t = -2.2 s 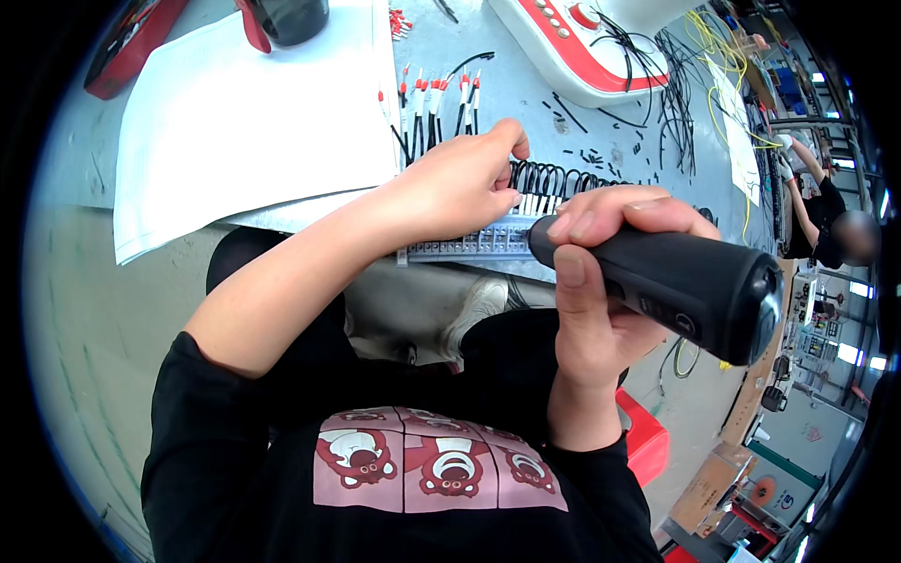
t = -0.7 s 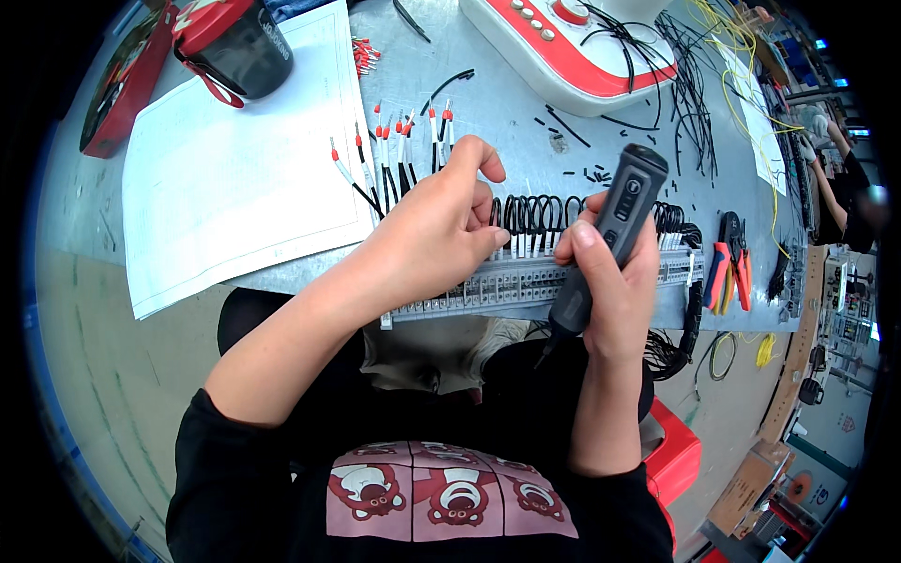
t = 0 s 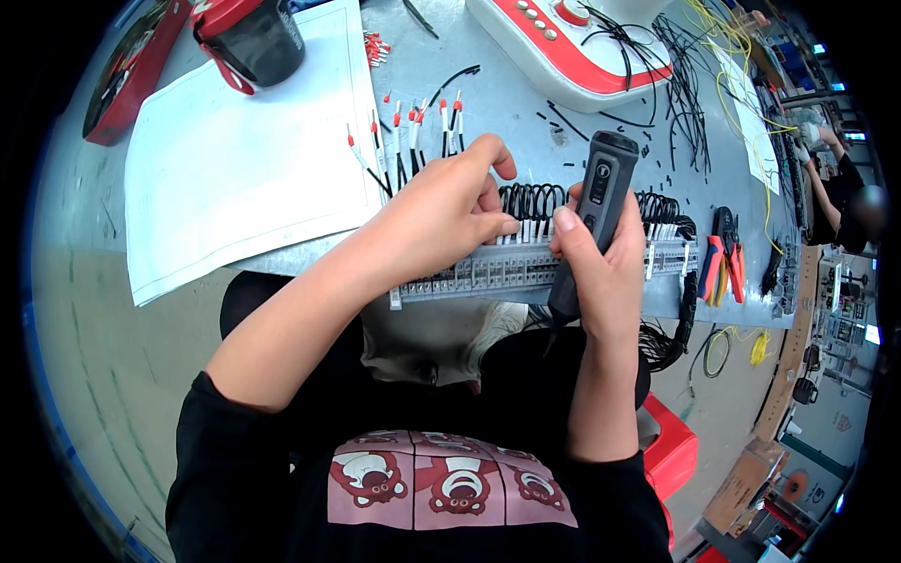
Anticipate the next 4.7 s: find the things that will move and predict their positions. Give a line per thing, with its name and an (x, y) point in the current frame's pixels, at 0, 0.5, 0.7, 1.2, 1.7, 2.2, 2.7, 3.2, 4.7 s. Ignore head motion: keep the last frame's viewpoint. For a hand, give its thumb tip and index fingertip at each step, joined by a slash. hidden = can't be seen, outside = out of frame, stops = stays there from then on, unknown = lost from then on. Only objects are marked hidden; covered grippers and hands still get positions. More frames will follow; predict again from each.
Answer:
black electric screwdriver: (591, 225) (599, 226) (594, 220) (656, 265) (550, 182) (515, 165) (534, 169) (544, 170) (574, 200)
black wire with white sleeve and red ferrule: hidden hidden hidden (460, 155) (460, 155) (462, 153) (477, 150) (486, 147) (494, 169)
black wire with white sleeve and red ferrule: hidden hidden hidden (444, 160) (444, 160) (445, 151) (459, 153) hidden (479, 164)
left hand: (510, 226)/(502, 183) (512, 212)/(507, 172) (506, 208)/(499, 171) (363, 190)/(367, 175) (442, 204)/(452, 192) (440, 201)/(450, 198) (436, 208)/(444, 205) (465, 242)/(470, 226) (491, 185)/(478, 160)
right hand: (558, 211)/(577, 194) (572, 199)/(581, 182) (568, 195)/(577, 177) (658, 231)/(662, 189) (491, 159)/(513, 124) (461, 152)/(477, 141) (480, 158)/(496, 136) (498, 160)/(511, 139) (539, 170)/(538, 139)

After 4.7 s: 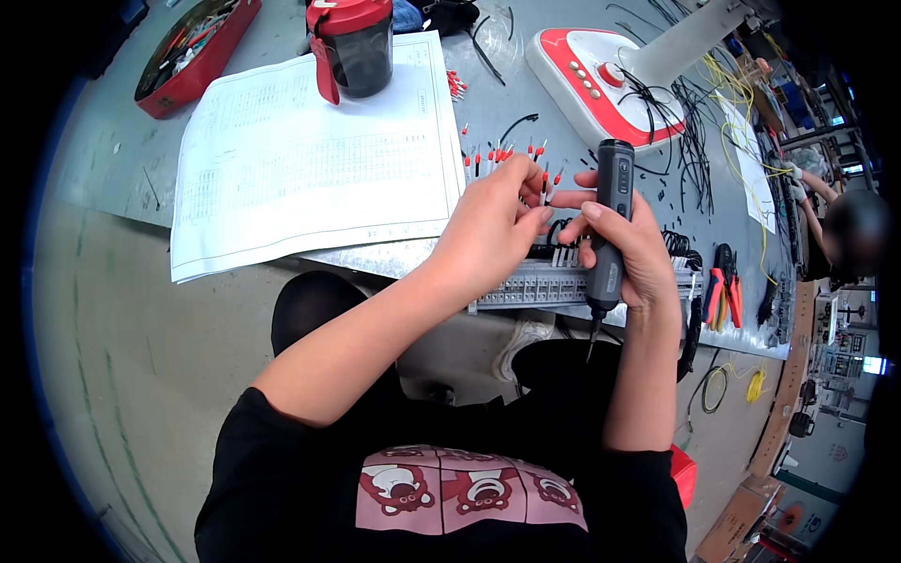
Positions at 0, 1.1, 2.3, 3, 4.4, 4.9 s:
black electric screwdriver: (610, 228) (616, 225) (610, 236) (619, 244) (617, 245) (623, 259)
black wire with white sleeve and red ferrule: (549, 200) (569, 216) (554, 227) (564, 235) (571, 245) (579, 258)
black wire with white sleeve and red ferrule: (542, 194) (556, 209) (515, 215) (531, 249) hidden hidden
left hand: (545, 213)/(536, 192) (549, 219)/(541, 208) (498, 200)/(500, 175) (527, 227)/(534, 242) (564, 233)/(563, 242) (568, 244)/(568, 246)
right hand: (587, 202)/(582, 180) (590, 199)/(599, 175) (582, 220)/(591, 188) (590, 232)/(601, 197) (587, 243)/(603, 203) (594, 265)/(608, 220)

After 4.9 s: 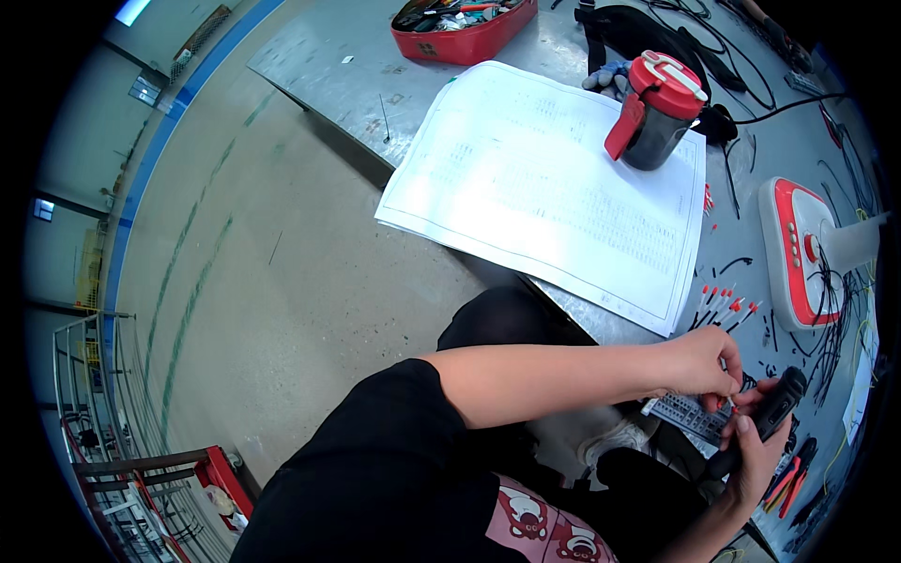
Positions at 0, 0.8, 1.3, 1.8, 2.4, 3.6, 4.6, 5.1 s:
black electric screwdriver: (759, 419) (750, 415) (749, 419) (750, 414) (746, 419) (773, 490) (765, 487) (772, 477)
black wire with white sleeve and red ferrule: (732, 403) hidden hidden (741, 378) (719, 352) (708, 378) stops
black wire with white sleeve and red ferrule: hidden hidden hidden (735, 381) (711, 351) hidden hidden hidden
left hand: (732, 388)/(729, 388) (743, 387)/(729, 403) (744, 378)/(730, 402) (748, 369)/(732, 376) (739, 339)/(723, 358) (725, 379)/(718, 375) stops
right hand: (740, 415)/(764, 382) (739, 400)/(750, 380) (740, 408)/(750, 387) (742, 391)/(747, 376) (738, 398)/(746, 385) (766, 498)/(809, 471) (736, 479)/(794, 469) (752, 477)/(801, 457)

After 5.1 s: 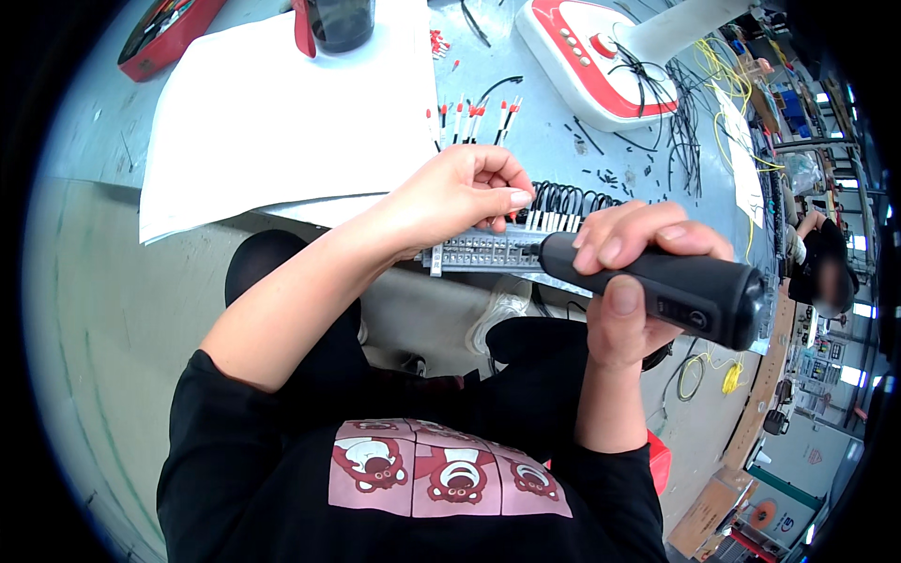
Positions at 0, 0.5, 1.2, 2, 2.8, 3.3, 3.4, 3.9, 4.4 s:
black electric screwdriver: (648, 281) (640, 284) (640, 285) (628, 298) (628, 272) (628, 273) (627, 272) (611, 273) (616, 280)
left hand: (533, 200)/(526, 201) (535, 200)/(528, 205) (534, 200)/(532, 204) (519, 199)/(513, 190) (514, 216)/(515, 210) stops
right hand: (609, 293)/(682, 238) (602, 287)/(679, 236) (597, 283)/(674, 236) (572, 339)/(674, 292) (595, 311)/(688, 276) (562, 309)/(683, 267) (562, 309)/(681, 270) (545, 311)/(656, 273) (539, 308)/(657, 270)

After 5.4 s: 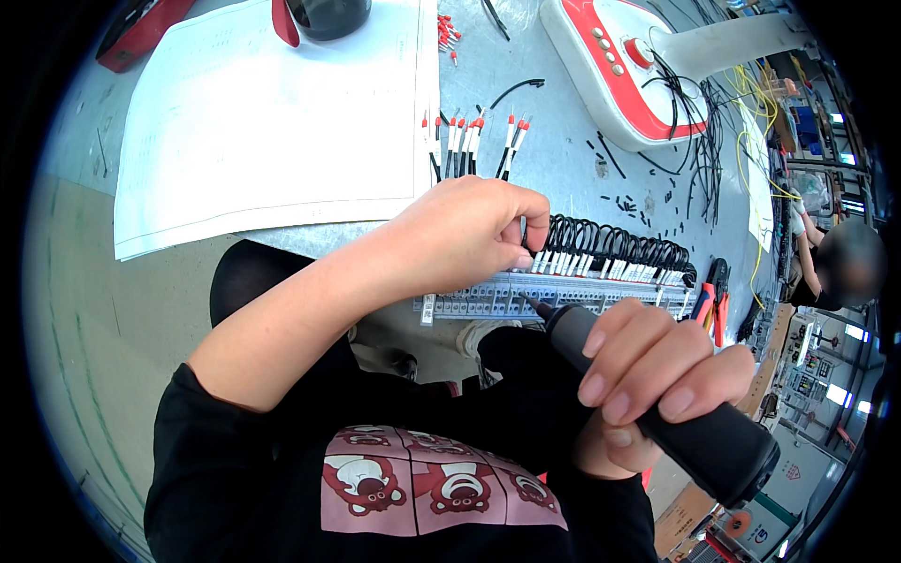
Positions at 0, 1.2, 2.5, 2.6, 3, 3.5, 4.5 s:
black electric screwdriver: (659, 397) (646, 402) (678, 385) (679, 388) (671, 399) (660, 410) (647, 420)
left hand: (519, 258)/(520, 248) (527, 252)/(520, 242) (533, 213)/(529, 222) (527, 214)/(530, 226) (520, 220)/(533, 226) stops
right hand: (586, 435)/(681, 402) (554, 403)/(665, 384) (642, 422)/(727, 361) (646, 428)/(730, 371) (618, 424)/(716, 383) (591, 431)/(698, 396) (583, 457)/(664, 382)

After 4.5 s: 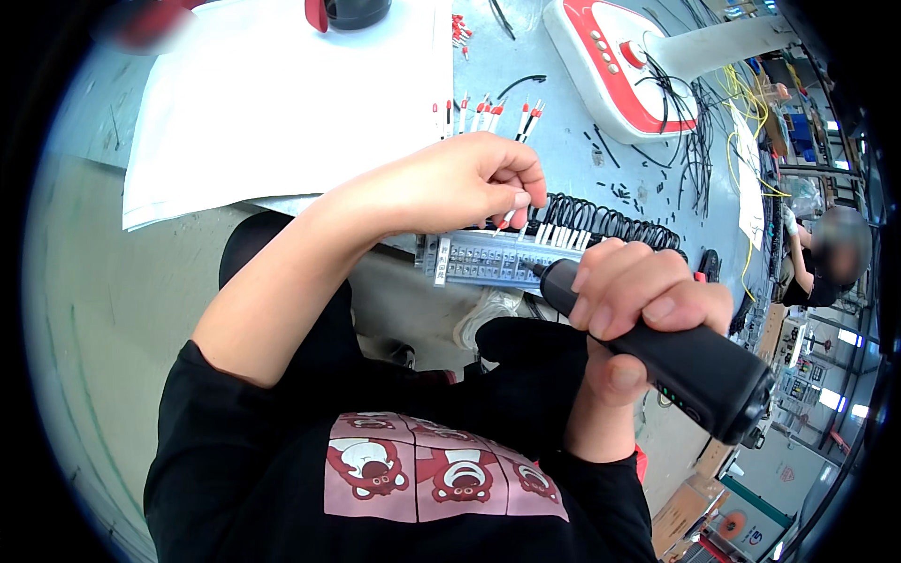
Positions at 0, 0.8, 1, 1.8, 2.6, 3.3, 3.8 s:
black electric screwdriver: (655, 345) (657, 328) (657, 327) (648, 342) (647, 332) stops
left hand: (529, 198)/(535, 204) (517, 209)/(538, 206) (518, 211)/(540, 204) (515, 200)/(524, 200) (516, 212)/(514, 200) (517, 222)/(525, 190) (518, 222)/(528, 183)
right hand: (600, 385)/(666, 310) (610, 365)/(683, 295) (622, 363)/(684, 296) (581, 392)/(672, 327) (599, 392)/(679, 327) (555, 341)/(678, 322) (561, 337)/(678, 313)

